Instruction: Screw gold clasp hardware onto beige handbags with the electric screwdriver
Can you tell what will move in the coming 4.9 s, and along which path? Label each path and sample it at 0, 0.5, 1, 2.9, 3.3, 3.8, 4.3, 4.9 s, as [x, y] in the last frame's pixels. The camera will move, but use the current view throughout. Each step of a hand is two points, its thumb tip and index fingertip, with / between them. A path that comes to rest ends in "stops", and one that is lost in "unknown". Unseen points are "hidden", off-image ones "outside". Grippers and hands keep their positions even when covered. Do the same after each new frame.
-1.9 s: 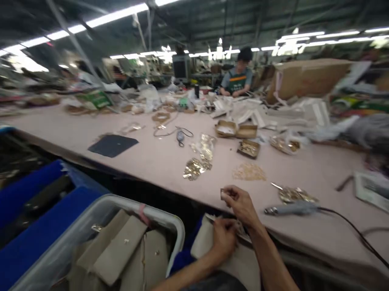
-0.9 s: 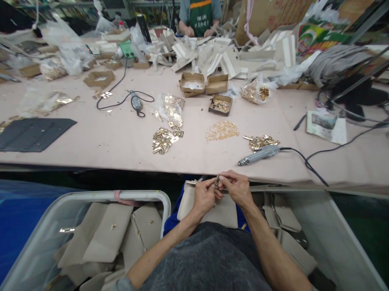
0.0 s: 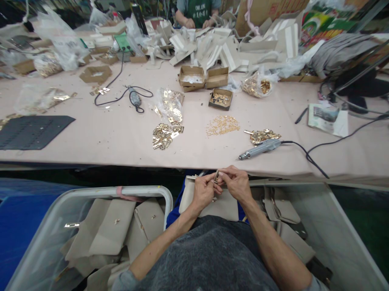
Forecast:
grey electric screwdriver: [261, 149] [261, 149] [261, 149] [262, 148] [263, 154] [248, 140] [241, 133] [242, 132]
left hand: [217, 179]/[222, 174] [218, 180]/[221, 176] [218, 183]/[221, 179] [217, 182]/[216, 182] [217, 181]/[216, 182] [217, 180]/[216, 182] stops
right hand: [220, 172]/[218, 172] [220, 175]/[218, 172] [221, 180]/[218, 177] [258, 142]/[269, 144] [265, 144]/[265, 144] [246, 128]/[251, 131] [237, 122]/[241, 125] [238, 121]/[242, 124]

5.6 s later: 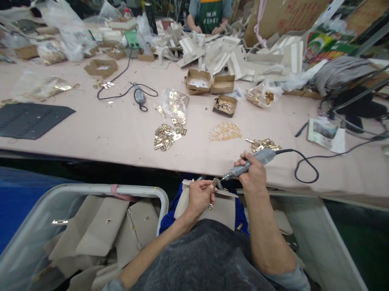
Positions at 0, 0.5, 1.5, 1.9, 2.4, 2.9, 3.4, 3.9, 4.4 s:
grey electric screwdriver: [249, 164] [247, 165] [249, 166] [250, 167] [251, 168] [251, 169] [252, 169] [248, 175] [256, 182]
right hand: [245, 152]/[249, 155] [241, 152]/[246, 157] [243, 154]/[247, 159] [243, 154]/[248, 159] [243, 155]/[248, 160] [244, 155]/[248, 161] [246, 154]/[249, 159] [230, 163]/[233, 166] [230, 179]/[238, 173]

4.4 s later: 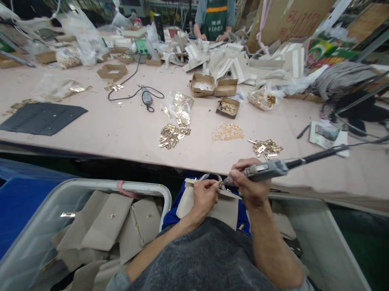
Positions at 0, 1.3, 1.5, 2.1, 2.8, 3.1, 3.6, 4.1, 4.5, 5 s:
grey electric screwdriver: [257, 173] [262, 150] [260, 150] [259, 149] [260, 150] [261, 151] [255, 165] [250, 166] stops
gold clasp: [220, 184] [219, 174] stops
left hand: [219, 182]/[221, 187] [219, 177]/[219, 175] stops
right hand: [232, 170]/[240, 166] [265, 136]/[267, 143] [263, 136]/[265, 143] [261, 136]/[264, 142] [261, 138]/[265, 143] [263, 139]/[266, 144] [254, 156]/[259, 157] [248, 159]/[251, 160] stops

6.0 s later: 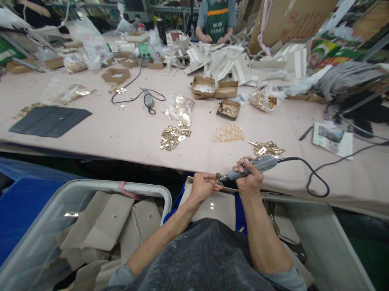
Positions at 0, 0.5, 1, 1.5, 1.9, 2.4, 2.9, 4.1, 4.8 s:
right hand: [245, 163]/[249, 161] [245, 163]/[249, 162] [245, 163]/[249, 164] [253, 163]/[257, 164] [255, 163]/[258, 163] [252, 162]/[256, 162] [252, 164]/[256, 163] [247, 164]/[251, 163] [240, 166]/[243, 167]

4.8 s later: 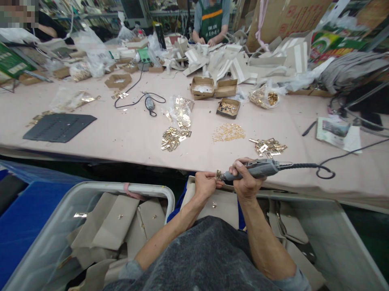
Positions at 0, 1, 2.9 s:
right hand: [238, 163]/[241, 164] [226, 168]/[230, 168] unknown

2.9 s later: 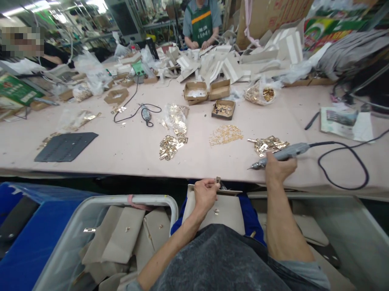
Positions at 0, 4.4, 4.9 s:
beige handbag: hidden [317, 261] [343, 290]
left hand: [219, 184]/[219, 182] [245, 197]/[240, 193] [272, 233]/[283, 207]

